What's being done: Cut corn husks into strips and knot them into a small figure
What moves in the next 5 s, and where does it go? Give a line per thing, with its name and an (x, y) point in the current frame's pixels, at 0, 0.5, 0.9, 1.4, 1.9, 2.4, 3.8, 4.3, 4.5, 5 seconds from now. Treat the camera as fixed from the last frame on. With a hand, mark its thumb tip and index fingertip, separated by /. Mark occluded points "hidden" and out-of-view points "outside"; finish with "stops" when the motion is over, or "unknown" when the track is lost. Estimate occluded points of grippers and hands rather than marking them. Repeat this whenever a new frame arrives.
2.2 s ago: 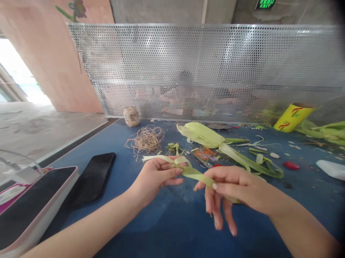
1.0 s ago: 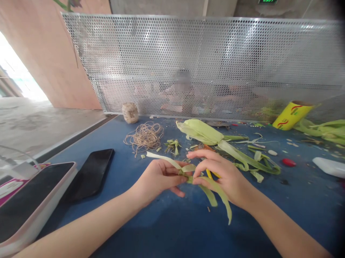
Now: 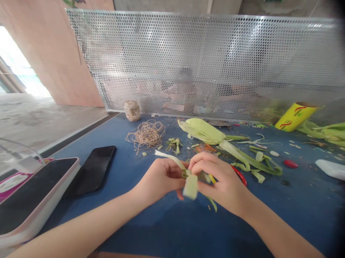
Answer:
knotted green corn husk strips: (189, 175) (186, 170) (184, 169) (188, 171) (187, 169) (187, 169) (190, 166) (194, 171) (194, 170) (191, 172)
left hand: (198, 187)/(198, 176) (194, 174)/(192, 167) (192, 175)/(189, 166) (193, 180)/(196, 162) (192, 175)/(191, 160) (193, 177)/(196, 161) (193, 174)/(200, 163) (195, 174)/(202, 162) (196, 174)/(202, 165) (198, 179)/(200, 164)
right hand: (191, 178)/(197, 180) (189, 184)/(188, 188) (189, 184)/(193, 186) (196, 177)/(199, 182) (197, 182)/(196, 170) (199, 174)/(195, 173) (198, 168)/(200, 169) (197, 167)/(200, 170) (198, 165)/(201, 167) (197, 167)/(201, 170)

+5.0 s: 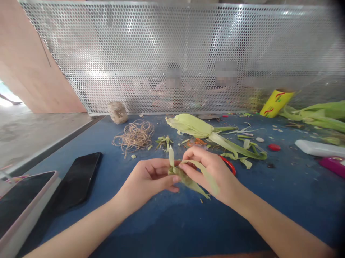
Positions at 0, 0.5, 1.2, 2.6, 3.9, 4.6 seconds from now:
knotted green corn husk strips: (177, 171) (179, 171) (177, 167) (172, 175) (181, 178) (181, 178)
left hand: (183, 178)/(185, 162) (182, 174)/(187, 161) (177, 168)/(182, 159) (176, 175)/(183, 169) (184, 184)/(191, 187) (182, 178)/(183, 187)
right hand: (183, 166)/(187, 168) (184, 159)/(187, 162) (192, 185)/(177, 170) (191, 183)/(177, 185) (187, 174)/(195, 174) (196, 166)/(201, 174)

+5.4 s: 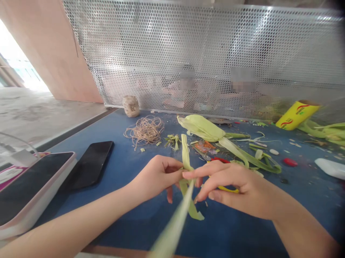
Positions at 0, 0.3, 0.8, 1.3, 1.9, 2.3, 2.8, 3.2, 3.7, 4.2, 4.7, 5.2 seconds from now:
knotted green corn husk strips: (187, 179) (186, 175) (189, 176) (190, 176) (188, 176) (188, 175) (187, 173) (187, 171) stops
left hand: (191, 174)/(191, 185) (189, 173)/(191, 184) (193, 176)/(193, 185) (194, 175)/(196, 184) (191, 172)/(195, 180) (194, 173)/(196, 181) (194, 173)/(197, 180) (192, 170)/(195, 180) (192, 170)/(198, 175) (189, 165)/(195, 172) stops
right hand: (207, 194)/(200, 200) (196, 184)/(188, 177) (197, 175)/(195, 176) (215, 192)/(191, 174) (196, 172)/(199, 180) (198, 173)/(200, 184) (194, 173)/(198, 188) (193, 169)/(195, 180) (198, 168)/(194, 178) (197, 167)/(194, 171) (193, 169)/(196, 172) (196, 172)/(197, 143)

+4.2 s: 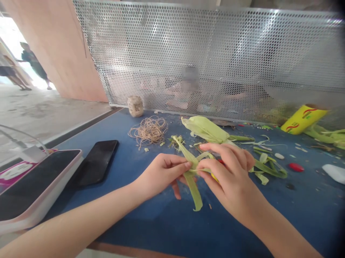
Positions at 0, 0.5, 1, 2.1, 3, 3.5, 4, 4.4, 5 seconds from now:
knotted green corn husk strips: (192, 168) (194, 170) (195, 170) (198, 166) (205, 164) (201, 165) (221, 149) (201, 161) (194, 170)
left hand: (195, 165)/(201, 173) (196, 167)/(202, 174) (196, 166)/(202, 176) (199, 173)/(197, 173) (186, 159)/(185, 161) (188, 172)/(190, 176) (191, 172)/(187, 181) (198, 170)/(196, 173) (186, 158)/(185, 163)
right hand: (203, 168)/(200, 172) (199, 170)/(202, 173) (202, 173)/(203, 144) (195, 167)/(196, 168) (203, 159)/(199, 159) (193, 174)/(193, 162) (215, 151)/(218, 145) (200, 164)/(201, 154) (193, 171)/(193, 173)

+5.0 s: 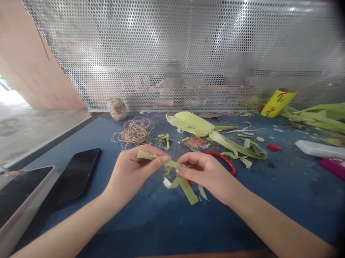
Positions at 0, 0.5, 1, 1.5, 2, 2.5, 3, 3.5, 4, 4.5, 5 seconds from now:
knotted green corn husk strips: (176, 169) (178, 159) (182, 156) (187, 153) (178, 158) (186, 153) (183, 153) (173, 167) (171, 167) (173, 163) (176, 166)
left hand: (166, 159)/(166, 164) (156, 141)/(159, 147) (170, 162)/(168, 154) (183, 177)/(179, 186) (170, 158)/(173, 160) (173, 165)/(168, 146) (169, 163)/(159, 133) (178, 169)/(180, 164) (172, 168)/(176, 163) (154, 150)/(158, 140) (166, 163)/(170, 162)
right hand: (174, 171)/(176, 172) (180, 161)/(176, 159) (184, 157)/(182, 153) (181, 157)/(189, 152) (178, 170)/(178, 160) (191, 155)/(182, 148) (197, 153)/(189, 151) (185, 167)/(177, 161) (182, 170)/(182, 167) (175, 168)/(184, 161) (177, 171)/(179, 156)

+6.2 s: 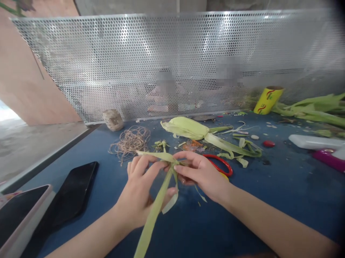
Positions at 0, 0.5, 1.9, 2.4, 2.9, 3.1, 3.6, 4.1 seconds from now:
knotted green corn husk strips: (172, 163) (175, 162) (176, 165) (175, 178) (172, 175) (171, 176) (171, 171) (168, 174)
left hand: (172, 185)/(170, 169) (168, 171)/(169, 173) (170, 178)/(167, 182) (108, 148)/(166, 172) (112, 152)/(163, 146) (168, 186)/(159, 141) (165, 178)/(163, 146) (171, 180)/(166, 149)
right hand: (173, 168)/(172, 162) (178, 160)/(180, 160) (175, 163)/(183, 156) (174, 189)/(168, 158) (174, 181)/(175, 150) (174, 183)/(175, 150) (174, 178)/(174, 158) (175, 179)/(175, 157)

